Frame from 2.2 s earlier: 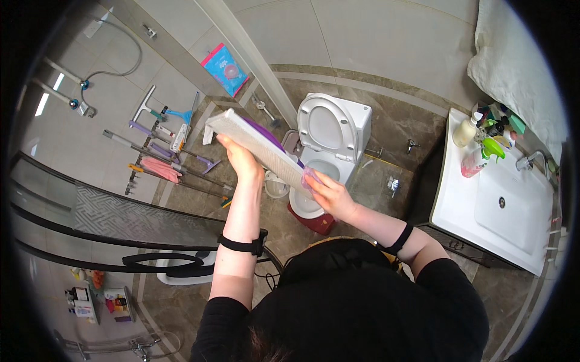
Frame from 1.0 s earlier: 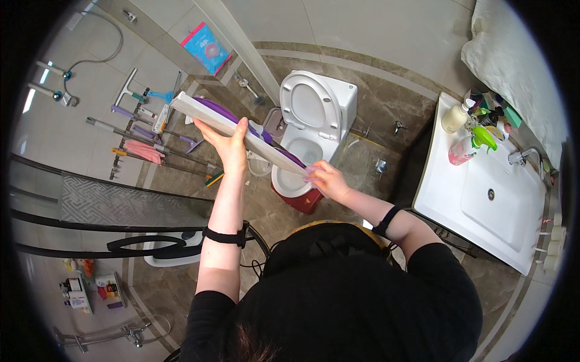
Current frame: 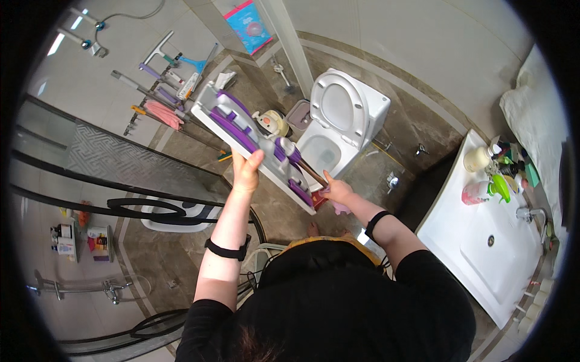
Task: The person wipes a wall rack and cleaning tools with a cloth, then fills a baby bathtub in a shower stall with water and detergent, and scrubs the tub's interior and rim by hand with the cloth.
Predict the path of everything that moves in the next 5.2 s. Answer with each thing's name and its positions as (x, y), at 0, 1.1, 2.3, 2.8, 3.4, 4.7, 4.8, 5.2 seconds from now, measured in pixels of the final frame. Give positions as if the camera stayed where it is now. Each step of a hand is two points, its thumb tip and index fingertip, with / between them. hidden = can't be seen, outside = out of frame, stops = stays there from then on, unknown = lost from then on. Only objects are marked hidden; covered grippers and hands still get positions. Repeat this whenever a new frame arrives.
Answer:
purple and white flat mop: (276, 152) (248, 125) (146, 110) (145, 125) (150, 120) (147, 127) (143, 130) (124, 124)
lilac cleaning cloth: (340, 206) (266, 143) (214, 133) (220, 126) (229, 129) (219, 137) (211, 140) (176, 143)
left hand: (259, 154)/(245, 124) (242, 175)/(252, 177) (147, 103)/(144, 103) (154, 121)/(146, 121) (153, 119)/(147, 118) (133, 116)/(126, 120) (129, 118)/(123, 123) (129, 123)/(122, 127)
right hand: (322, 195)/(325, 172) (263, 113)/(264, 117) (208, 103)/(204, 111) (210, 113)/(207, 118) (212, 116)/(222, 121) (208, 135)/(208, 131) (200, 137)/(202, 133) (167, 140)/(167, 137)

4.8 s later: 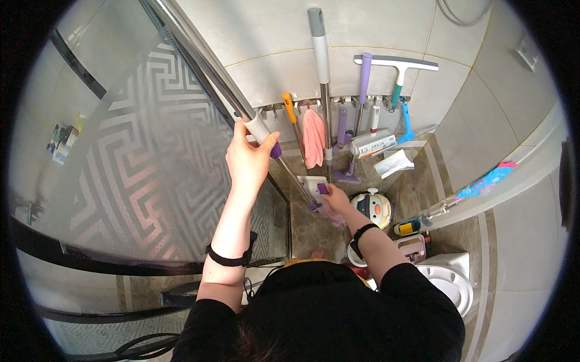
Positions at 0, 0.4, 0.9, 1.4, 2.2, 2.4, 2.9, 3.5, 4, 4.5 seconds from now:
purple and white flat mop: (274, 149) (256, 127) (261, 131) (263, 133) (259, 121) (263, 128) stops
lilac cleaning cloth: (331, 213) (290, 172) (320, 200) (327, 199) (348, 138) (362, 72) (344, 18) outside (458, 59) (446, 98)
left hand: (277, 136)/(256, 126) (263, 121)/(245, 115) (270, 135)/(258, 133) (272, 141)/(259, 135) (289, 127)/(266, 115) (303, 114)/(287, 99) (308, 73)/(303, 55) (295, 72)/(281, 46) (343, 83)/(346, 60) (358, 93)/(361, 70)
right hand: (322, 195)/(327, 190) (283, 157)/(285, 149) (312, 183)/(313, 173) (324, 186)/(324, 178) (357, 119)/(356, 116) (373, 66)/(383, 44) (343, 23)/outside outside (451, 51)/(469, 46) (446, 93)/(460, 87)

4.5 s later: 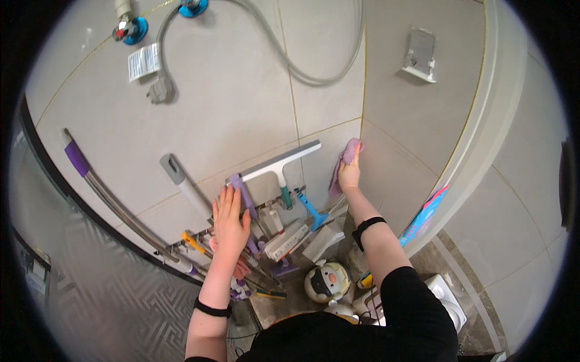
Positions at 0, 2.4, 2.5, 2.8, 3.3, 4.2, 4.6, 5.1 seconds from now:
lilac cleaning cloth: (346, 159) (287, 245) (282, 256) (264, 226) (336, 212) (296, 235) (309, 250) (309, 238)
white squeegee with teal handle: (278, 169) (259, 214) (256, 215) (257, 222) (221, 223) (286, 244) (254, 220) (311, 181)
left hand: (244, 212)/(237, 189) (282, 218)/(288, 213) (273, 214)/(282, 213) (284, 238)/(281, 231) (240, 226)/(246, 231) (287, 255)/(288, 249) (266, 218)/(277, 220) (269, 217)/(264, 203)
right hand: (344, 154)/(358, 140) (277, 240)/(283, 232) (280, 239)/(286, 232) (260, 212)/(263, 208) (335, 197)/(338, 207) (324, 207)/(306, 221) (298, 237)/(300, 229) (300, 216)/(308, 215)

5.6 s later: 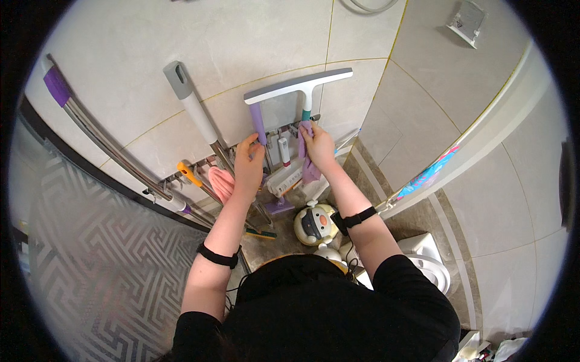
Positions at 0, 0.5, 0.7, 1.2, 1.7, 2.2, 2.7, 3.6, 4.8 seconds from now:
lilac cleaning cloth: (307, 156) (305, 151) (307, 152) (305, 146) (304, 153) (286, 165) (263, 218) (285, 218) (316, 194)
lavender long-handled floor brush: (266, 149) (265, 150) (266, 150) (267, 153) (256, 163) (259, 171) (239, 182) (255, 188) (334, 168)
left hand: (262, 148)/(257, 137) (263, 131)/(253, 119) (263, 127)/(253, 122) (271, 140)/(265, 136) (256, 143)/(250, 142) (259, 154)/(253, 152) (232, 143)/(232, 144) (225, 147)/(228, 175) (311, 216)/(313, 192)
right hand: (301, 129)/(306, 122) (300, 128)/(304, 118) (298, 126)/(305, 121) (299, 124)/(305, 126) (297, 126)/(304, 123) (291, 142)/(286, 141) (249, 209)/(252, 197) (278, 214)/(281, 202) (322, 175)/(316, 176)

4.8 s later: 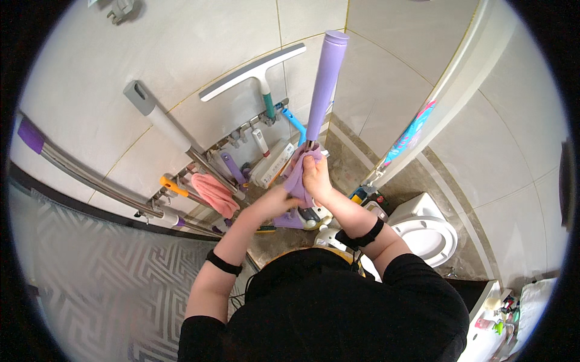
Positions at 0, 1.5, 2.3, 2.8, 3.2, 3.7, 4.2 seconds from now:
lilac cleaning cloth: (300, 176) (326, 150) (350, 124) (306, 142) (306, 121) (296, 141) (284, 176)
lavender long-handled floor brush: (310, 147) (325, 171) (313, 189) (297, 194) (305, 164) (292, 167) (271, 146)
left hand: (302, 199)/(298, 175) (313, 183)/(318, 174) (310, 199)/(305, 196) (307, 183)/(300, 181) (307, 176)/(299, 173) (295, 167)/(289, 162) (274, 140)/(270, 136)
right hand: (302, 156)/(296, 159) (328, 118)/(339, 108) (394, 92)/(370, 87) (334, 120)/(318, 108) (307, 114)/(307, 105) (277, 150)/(283, 126) (285, 183)/(283, 176)

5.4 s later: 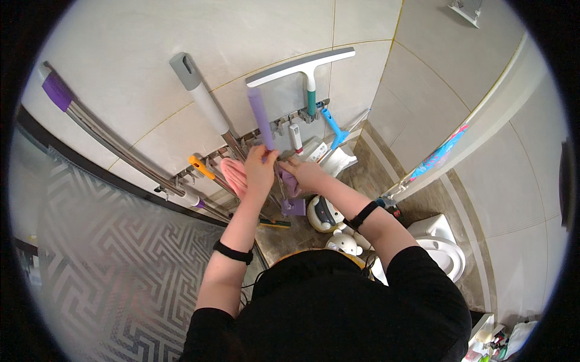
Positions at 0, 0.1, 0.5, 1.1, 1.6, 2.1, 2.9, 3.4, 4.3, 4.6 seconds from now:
lilac cleaning cloth: (289, 182) (291, 183) (299, 183) (299, 185) (297, 199) (272, 237) (283, 331) (283, 345) (289, 338) (297, 324)
lavender long-handled floor brush: (273, 158) (275, 158) (282, 153) (281, 147) (287, 150) stops
left hand: (272, 151)/(268, 147) (278, 154)/(273, 150) (284, 148)/(280, 148) (282, 146)/(277, 146) (280, 195)/(277, 190) (259, 228)/(269, 230) (275, 332)/(275, 328) (283, 352)/(286, 347) (304, 358)/(306, 355) outside
right hand: (300, 185)/(281, 164) (302, 186)/(284, 167) (310, 184)/(292, 169) (313, 187)/(294, 170) (305, 200)/(292, 189) (276, 237)/(263, 226) (287, 331)/(277, 327) (286, 344)/(279, 341) (288, 342)/(288, 335) (297, 327)/(290, 321)

